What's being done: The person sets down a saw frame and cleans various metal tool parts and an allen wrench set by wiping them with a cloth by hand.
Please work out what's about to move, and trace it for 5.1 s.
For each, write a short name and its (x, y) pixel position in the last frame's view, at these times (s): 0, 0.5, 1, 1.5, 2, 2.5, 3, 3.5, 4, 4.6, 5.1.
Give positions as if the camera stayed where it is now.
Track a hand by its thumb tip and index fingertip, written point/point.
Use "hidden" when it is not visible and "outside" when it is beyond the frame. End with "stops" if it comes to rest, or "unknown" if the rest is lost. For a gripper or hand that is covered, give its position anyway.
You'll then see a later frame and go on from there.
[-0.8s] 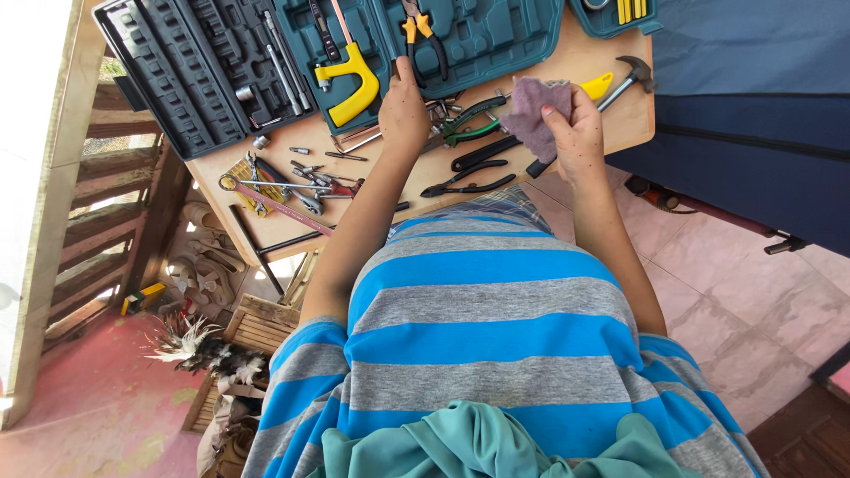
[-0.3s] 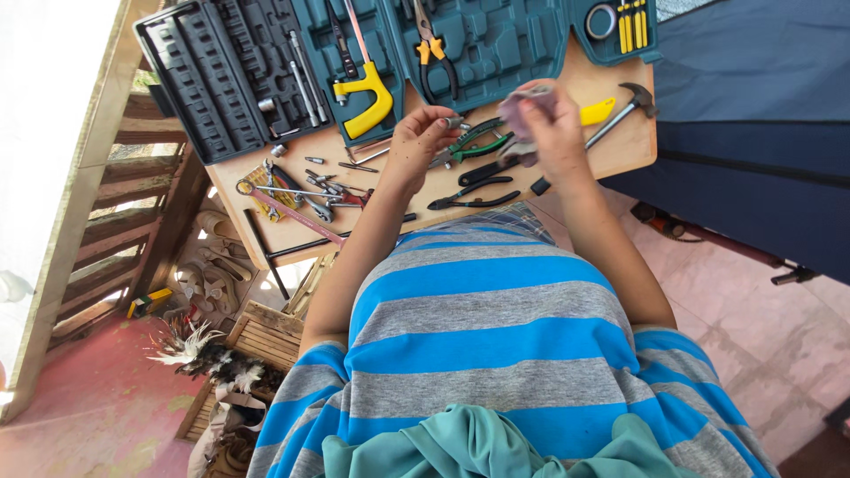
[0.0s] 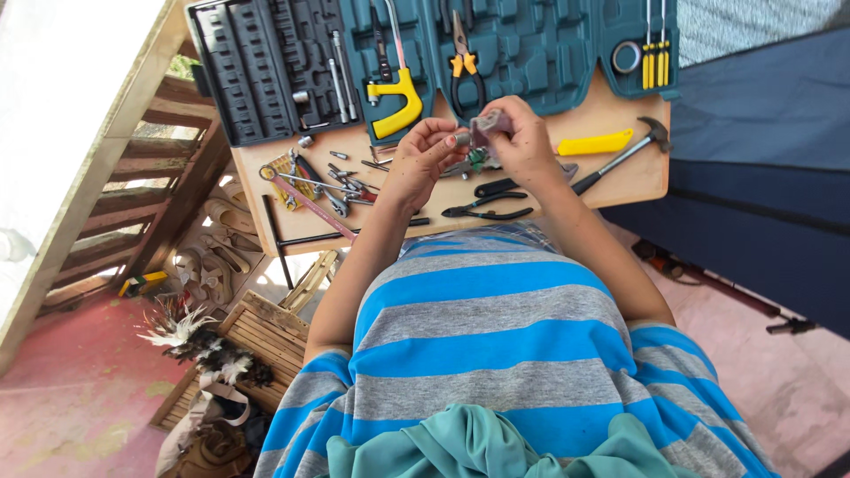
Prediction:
mauve cleaning cloth: (489, 127) (450, 129) (400, 121) (375, 123) (397, 92) (401, 106) (439, 88) (446, 96) (450, 91) (426, 124) (419, 128)
small silver socket: (462, 137) (438, 128) (419, 121) (400, 114) (381, 107) (388, 117) (394, 114) (404, 118) (397, 113) (409, 127) (403, 123)
left hand: (450, 137)/(453, 130) (428, 122)/(433, 116) (386, 122)/(390, 120) (365, 116)/(369, 113) (366, 108)/(376, 104) (375, 111)/(386, 108) (388, 119)/(393, 106) (401, 128)/(398, 113) (398, 125)/(392, 111) (397, 128)/(406, 121) (389, 123)/(395, 117)
right hand: (487, 127)/(486, 118) (455, 130)/(434, 115) (396, 122)/(388, 116) (374, 126)/(359, 108) (380, 88)/(382, 89) (394, 105)/(392, 98) (429, 76)/(430, 73) (429, 83)/(431, 84) (437, 78)/(438, 82) (407, 120)/(410, 119) (419, 135)/(411, 112)

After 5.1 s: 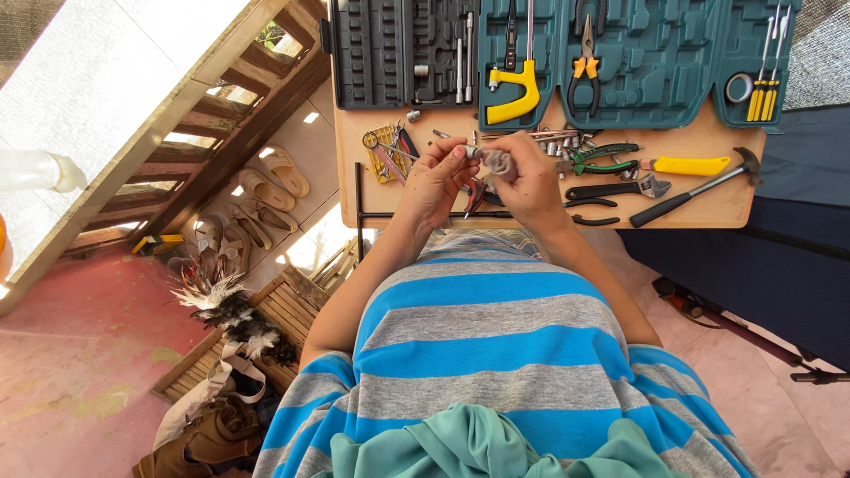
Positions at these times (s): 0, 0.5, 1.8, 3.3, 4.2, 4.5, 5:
mauve cleaning cloth: (494, 166) (496, 162) (500, 170) (498, 169) (506, 161) (506, 158) (510, 148)
small silver socket: (470, 151) (471, 157) hidden hidden (484, 168) (486, 166) (474, 157)
left hand: (457, 149)/(463, 143) (463, 153)/(474, 142) (475, 157)/(478, 171) (478, 161)/(480, 156) (483, 172)/(485, 158) (481, 170)/(480, 156) (464, 159)/(468, 147)
right hand: (491, 172)/(491, 149) (495, 164)/(491, 147) (490, 166)/(494, 161) (485, 167)/(488, 163) (492, 154)/(494, 150) (493, 153)/(494, 146) (497, 152)/(509, 127)

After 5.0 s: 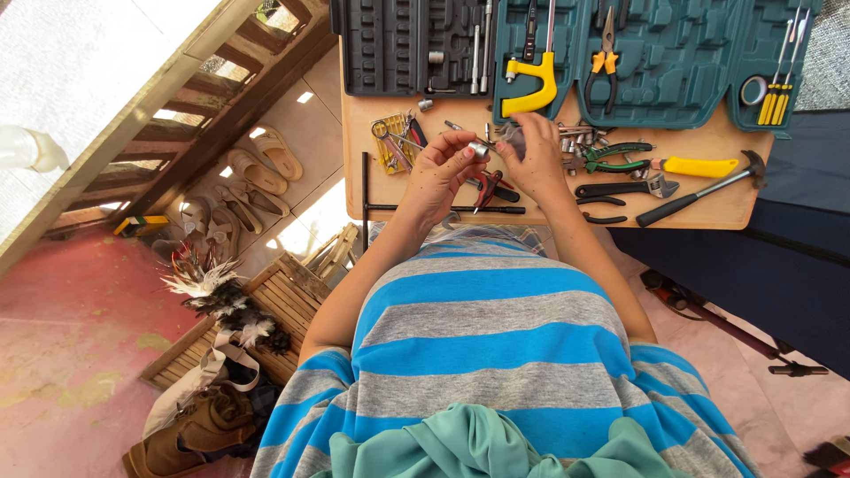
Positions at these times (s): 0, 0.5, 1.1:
mauve cleaning cloth: (513, 138) (490, 142) (459, 146)
small silver socket: (478, 147) (456, 146) (429, 108)
left hand: (468, 150)/(471, 137) (444, 130)/(453, 144) (419, 103)/(431, 104)
right hand: (500, 143)/(513, 117) (464, 144)/(459, 134) (438, 108)/(436, 99)

